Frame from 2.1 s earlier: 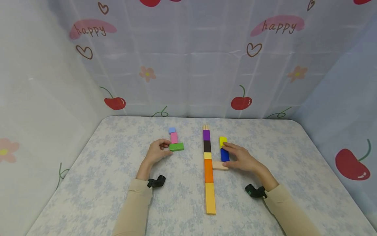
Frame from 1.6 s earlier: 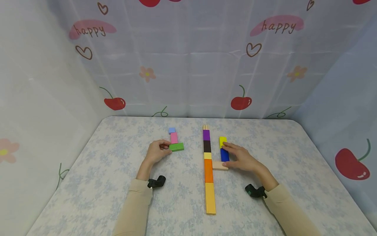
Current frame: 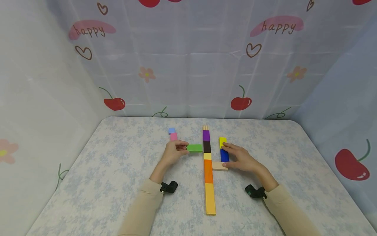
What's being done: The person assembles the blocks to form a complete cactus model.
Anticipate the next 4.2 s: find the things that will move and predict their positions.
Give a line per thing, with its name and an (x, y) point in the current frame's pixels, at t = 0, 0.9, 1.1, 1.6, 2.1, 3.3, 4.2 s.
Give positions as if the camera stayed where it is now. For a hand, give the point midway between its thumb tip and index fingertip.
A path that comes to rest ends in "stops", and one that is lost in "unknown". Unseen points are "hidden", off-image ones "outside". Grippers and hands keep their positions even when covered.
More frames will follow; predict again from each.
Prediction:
left hand: (190, 149) (192, 151) (193, 151) (193, 152) (193, 153) (176, 140) (174, 139)

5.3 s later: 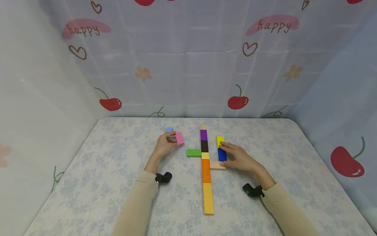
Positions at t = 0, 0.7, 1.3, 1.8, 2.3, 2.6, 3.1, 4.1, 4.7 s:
pink rectangular block: (180, 138) (186, 141) stops
left hand: (179, 138) (186, 141) (187, 142) (187, 143) (187, 143) (187, 143) (185, 142) (171, 130) (171, 130)

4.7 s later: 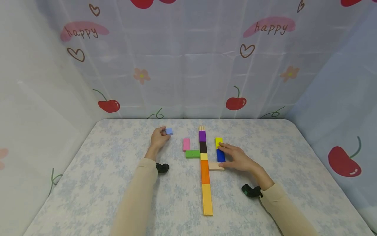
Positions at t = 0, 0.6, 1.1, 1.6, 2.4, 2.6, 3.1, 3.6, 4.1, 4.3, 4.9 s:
small light blue block: (169, 132) (169, 132) (171, 131) (182, 131) (187, 133) stops
left hand: (169, 131) (169, 131) (171, 131) (182, 130) (186, 133) stops

